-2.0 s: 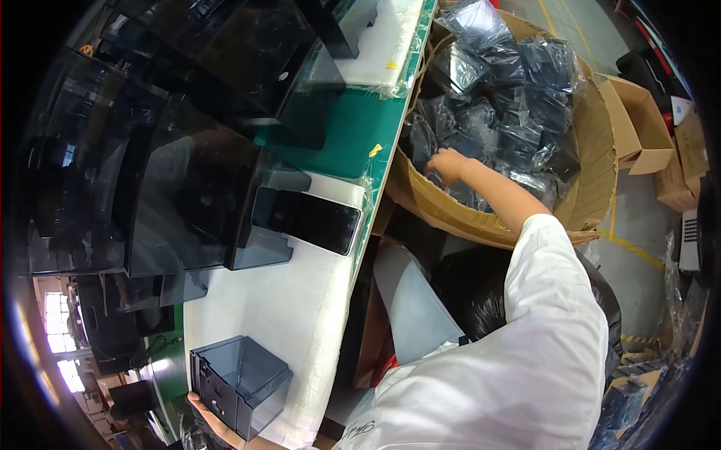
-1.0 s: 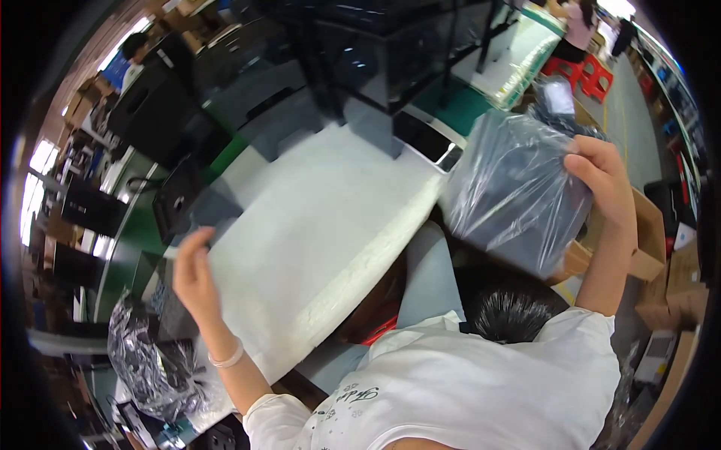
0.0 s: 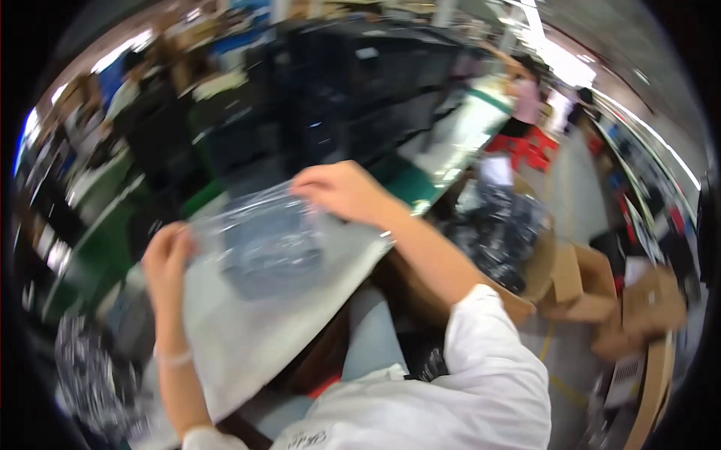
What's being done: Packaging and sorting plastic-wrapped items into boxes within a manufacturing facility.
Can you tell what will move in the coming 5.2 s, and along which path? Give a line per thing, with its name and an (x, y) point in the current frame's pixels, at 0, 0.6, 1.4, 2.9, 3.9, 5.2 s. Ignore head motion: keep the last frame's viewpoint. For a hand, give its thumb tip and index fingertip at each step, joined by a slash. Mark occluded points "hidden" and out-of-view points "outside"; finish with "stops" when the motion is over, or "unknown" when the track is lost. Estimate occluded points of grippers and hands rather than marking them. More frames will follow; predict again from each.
translucent blue-grey plastic tank: (270, 247) (256, 254) (256, 254) (256, 254) (256, 254) (304, 227)
clear plastic bag: (261, 234) (207, 182) (357, 319) hidden hidden hidden
left hand: (184, 239)/(186, 235) (118, 220)/(111, 196) (298, 352)/(316, 312) (138, 298)/(142, 290) (252, 319)/(229, 309) outside
right hand: (298, 195)/(293, 193) (231, 179)/(238, 112) (373, 308)/(361, 273) (429, 348)/(419, 344) (272, 306)/(256, 287) (291, 249)/(288, 244)

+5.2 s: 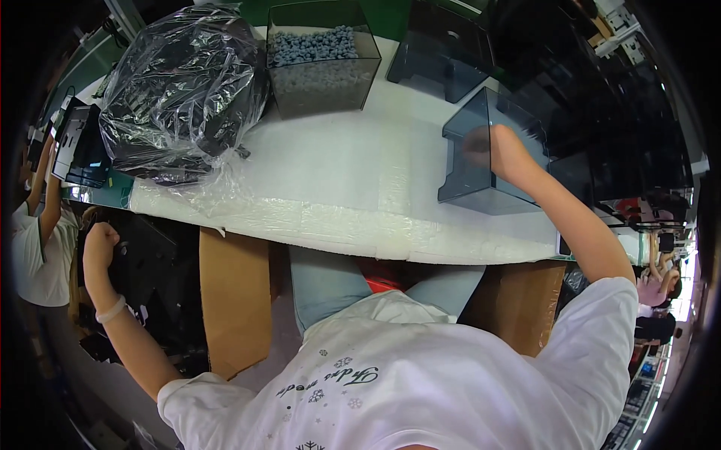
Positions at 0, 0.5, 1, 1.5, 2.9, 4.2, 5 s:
translucent blue-grey plastic tank: (493, 152) (498, 161) (494, 141) (494, 141) (434, 147) (504, 207) (504, 123)
black plastic lid: hidden (112, 252) (405, 124) (378, 109) (432, 125) (538, 206) (510, 89)
left hand: (114, 238)/(110, 235) (65, 258)/(59, 233) (385, 77)/(396, 64) (366, 74)/(381, 70) (465, 94)/(471, 86) (441, 228)/(444, 204) (423, 108)/(421, 115)
right hand: (472, 156)/(471, 150) (471, 161)/(469, 160) (525, 124)/(521, 129) (465, 155)/(462, 160) (492, 171)/(487, 172) (534, 265)/(532, 260) (548, 256)/(544, 253)

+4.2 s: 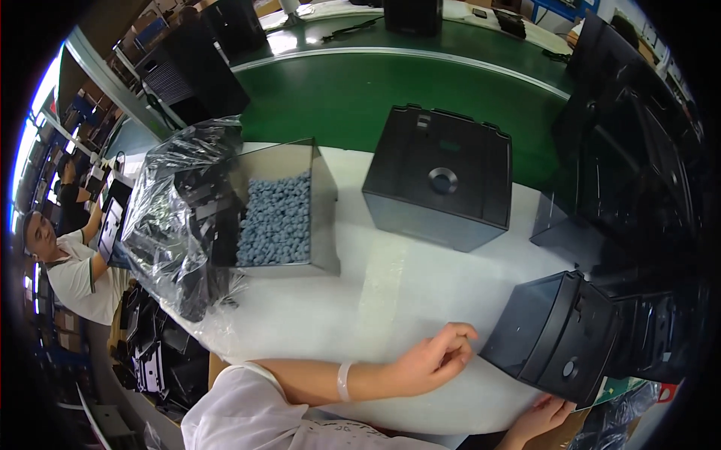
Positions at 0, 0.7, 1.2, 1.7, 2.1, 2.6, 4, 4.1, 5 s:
translucent blue-grey plastic tank: (546, 335) (544, 272) stops
black plastic lid: (580, 341) (560, 227) stops
bunch of plastic-wrapped tanks: hidden hidden hidden hidden hidden hidden (609, 414) (591, 420) hidden
left hand: (462, 361)/(472, 338) (434, 268)/(434, 271) (162, 359)/(156, 353) (401, 296)/(437, 299) (446, 170)/(460, 187) (454, 153)/(473, 166) (381, 214)/(386, 205) (386, 213)/(395, 201) (444, 133)/(453, 136)
right hand: (565, 394)/(567, 386) (565, 408)/(562, 404) unknown

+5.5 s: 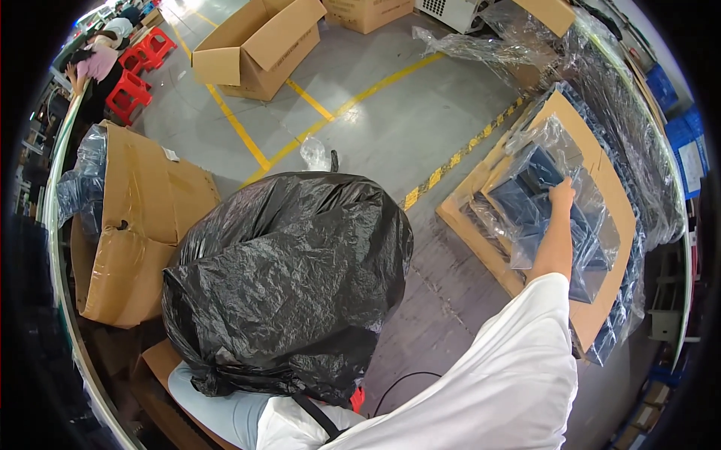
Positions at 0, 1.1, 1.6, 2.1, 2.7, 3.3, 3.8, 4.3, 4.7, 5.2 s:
bunch of plastic-wrapped tanks: (543, 202) (228, 40) (184, 139) (134, 167) hidden hidden hidden hidden hidden hidden
small bunch of plastic-wrapped tanks: (586, 270) (586, 270) (586, 270) (586, 270) (574, 231) (574, 243) (491, 144) (340, 46) (112, 180) (96, 200)
right hand: (552, 189)/(569, 177) (271, 19)/(264, 10) (183, 124)/(172, 119) (467, 100)/(468, 87) (559, 223)/(579, 215) (566, 232)/(580, 220) (556, 159)/(558, 151) (355, 52)/(356, 45) (115, 146)/(114, 144) (102, 246)/(91, 251)

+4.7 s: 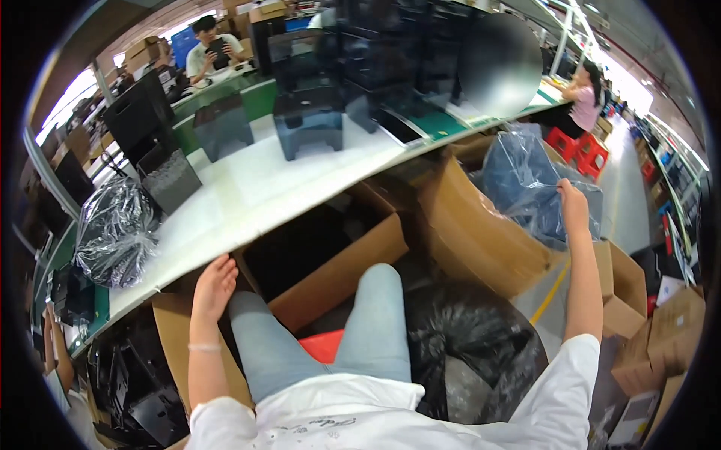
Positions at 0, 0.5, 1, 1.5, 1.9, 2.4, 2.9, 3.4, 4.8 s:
smoky plastic tank with black lid: (223, 127) (223, 127) (223, 127) (277, 181) (222, 152) (206, 153) hidden hidden hidden
black appliance housing with cord: (143, 116) (143, 116) (143, 116) (183, 157) (201, 156) (226, 142) (251, 127) (191, 144) hidden
left hand: (222, 270)/(226, 256) (267, 338)/(266, 310) (196, 227)/(201, 195) (179, 167)/(167, 131) (198, 153)/(184, 122) (222, 128)/(206, 104) (254, 126)/(231, 99) (221, 161)/(201, 140) (323, 346)/(326, 344)
right hand: (562, 190)/(563, 188) (500, 190)/(495, 172) (282, 192)/(292, 130) (326, 232)/(338, 197) (287, 207)/(301, 169) (261, 206)/(277, 172) (288, 189)/(309, 157) (210, 41)/(224, 45) (284, 315)/(302, 317)

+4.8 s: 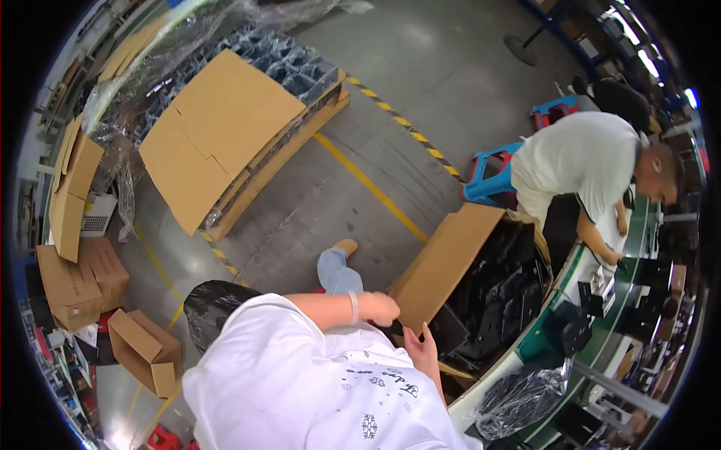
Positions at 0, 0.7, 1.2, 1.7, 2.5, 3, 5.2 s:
large flat cardboard sheet: (214, 135) (214, 135) (214, 135) (234, 145) (201, 132) (127, 123) (103, 182)
left hand: (384, 319)/(383, 318) (321, 288)/(323, 287) (273, 268)/(276, 265) (287, 278)/(293, 284) (211, 176)/(212, 176) (192, 176)/(155, 166) (177, 185)/(180, 180)
right hand: (425, 327)/(410, 327) (452, 304)/(447, 307) (407, 249)/(406, 251) (351, 201)/(366, 210) (352, 70)/(349, 70) (156, 161)/(146, 132) (299, 275)/(300, 275)

